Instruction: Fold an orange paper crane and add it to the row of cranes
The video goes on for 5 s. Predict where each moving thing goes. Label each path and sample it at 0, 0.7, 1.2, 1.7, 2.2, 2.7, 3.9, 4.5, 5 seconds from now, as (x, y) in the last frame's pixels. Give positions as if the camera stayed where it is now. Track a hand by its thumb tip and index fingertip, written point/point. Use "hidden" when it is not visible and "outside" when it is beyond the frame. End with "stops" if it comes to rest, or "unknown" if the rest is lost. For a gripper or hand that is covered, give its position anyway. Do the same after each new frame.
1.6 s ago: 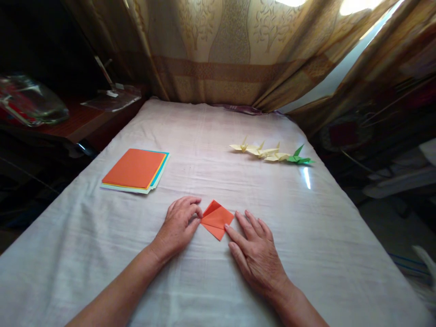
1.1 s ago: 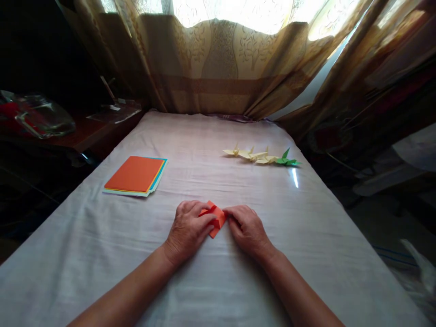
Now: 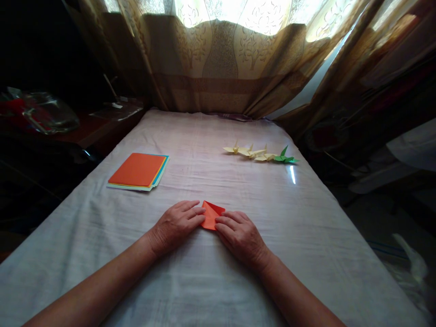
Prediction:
left hand: (200, 222)/(205, 222) (204, 226)/(203, 229) (205, 222)/(202, 227) (205, 222)/(202, 227) (205, 221)/(202, 225) (207, 221)/(202, 224) (198, 218)/(200, 220) (191, 216)/(208, 210) (201, 224)/(212, 218)
right hand: (217, 228)/(213, 229) (220, 220)/(219, 221) (221, 215)/(220, 219) (224, 218)/(222, 218) (219, 218)/(221, 220) (215, 219)/(220, 218) (220, 217)/(219, 212) (222, 219)/(218, 222) (225, 228)/(221, 222)

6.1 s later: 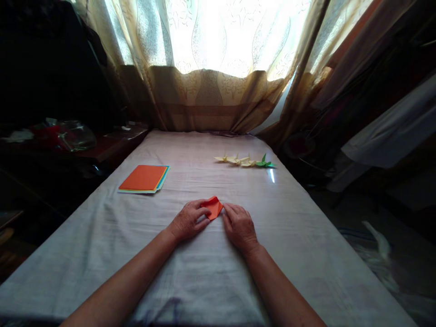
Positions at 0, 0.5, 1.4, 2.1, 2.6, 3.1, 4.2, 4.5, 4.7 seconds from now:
partly folded orange origami paper: (213, 208) (214, 209) (218, 208) (221, 209) (221, 210) (224, 203) stops
left hand: (209, 220)/(211, 215) (206, 219)/(210, 216) (206, 215)/(214, 211) (211, 221)/(220, 217) (211, 210)/(218, 200) (218, 197)/(216, 201) (223, 217)/(222, 215) (223, 214)/(222, 214) (222, 213)/(222, 215)
right hand: (225, 215)/(221, 205) (226, 214)/(224, 200) (227, 214)/(223, 212) (233, 213)/(227, 213) (235, 211)/(228, 210) (235, 210)/(232, 201) (228, 217)/(223, 217) (229, 216)/(225, 216) (232, 216)/(227, 213)

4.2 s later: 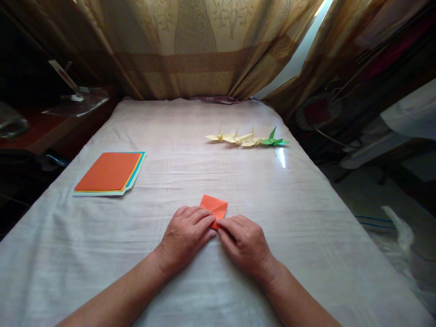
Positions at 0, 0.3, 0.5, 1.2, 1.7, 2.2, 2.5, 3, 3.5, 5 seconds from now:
partly folded orange origami paper: (215, 209) (214, 209) (214, 209) (214, 210) (217, 215) (214, 215) (210, 217) (211, 221) (212, 233) (212, 209)
left hand: (214, 229)/(214, 223) (215, 225)/(214, 222) (212, 225)/(213, 223) (210, 225)/(213, 224) (207, 231)/(213, 231) (207, 231)/(210, 211) (205, 240)/(203, 206) (201, 231)/(203, 209) (203, 222)/(206, 212) (202, 219)/(206, 203)
right hand: (221, 227)/(215, 227) (223, 227)/(217, 226) (227, 225)/(220, 221) (233, 217)/(226, 212) (234, 215)/(228, 209) (229, 221)/(224, 210) (229, 220)/(226, 207) (222, 222)/(223, 213) (225, 222)/(224, 215) (219, 227)/(215, 219)

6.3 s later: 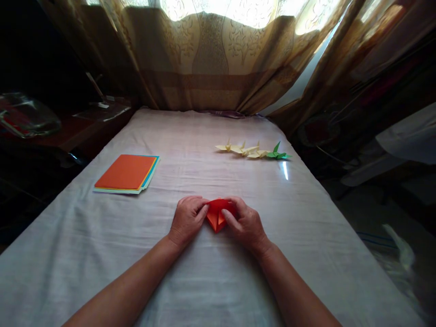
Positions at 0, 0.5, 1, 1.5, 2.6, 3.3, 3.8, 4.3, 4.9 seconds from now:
left hand: (206, 206)/(212, 206) (205, 205)/(209, 205) (205, 203)/(209, 204) (205, 202)/(207, 204) (216, 210)/(217, 202) (213, 204)/(216, 205) (213, 206)/(217, 205) (201, 194)/(205, 193) (205, 197)/(207, 201)

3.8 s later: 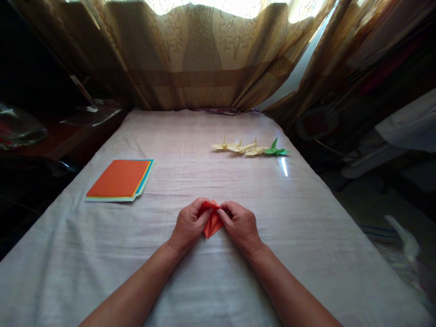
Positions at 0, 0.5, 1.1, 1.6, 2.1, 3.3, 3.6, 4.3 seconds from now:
partly folded orange origami paper: (213, 220) (213, 213) (212, 213) (214, 215) (214, 213) (221, 213) (214, 217) (215, 216)
left hand: (210, 210)/(215, 208) (198, 199)/(202, 196) (202, 200)/(205, 205) (204, 202)/(210, 205) (204, 206)/(211, 202) (201, 209)/(210, 207) (199, 212)/(208, 208) (203, 202)/(207, 202)
right hand: (220, 210)/(218, 212) (224, 206)/(222, 210) (225, 206)/(223, 210) (224, 206)/(223, 210) (225, 206)/(223, 210) (216, 193)/(210, 193) (214, 196)/(213, 199) (225, 196)/(223, 196)

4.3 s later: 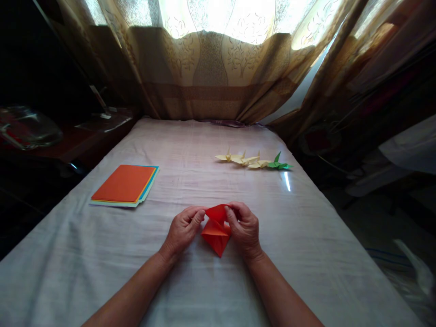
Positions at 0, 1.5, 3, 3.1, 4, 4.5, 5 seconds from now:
partly folded orange origami paper: (217, 228) (216, 224) (217, 222) (217, 221) (214, 220) (214, 221) (214, 216)
left hand: (205, 213)/(209, 213) (205, 218)/(209, 215) (209, 213)/(211, 212) (209, 212)/(210, 213) (210, 208)/(208, 214) (208, 211)/(208, 207) (222, 260)/(222, 228)
right hand: (227, 208)/(225, 208) (225, 211)/(222, 211) (225, 206)/(222, 203) (225, 206)/(222, 203) (218, 206)/(216, 204) (218, 201)/(218, 206) (218, 201)/(219, 204)

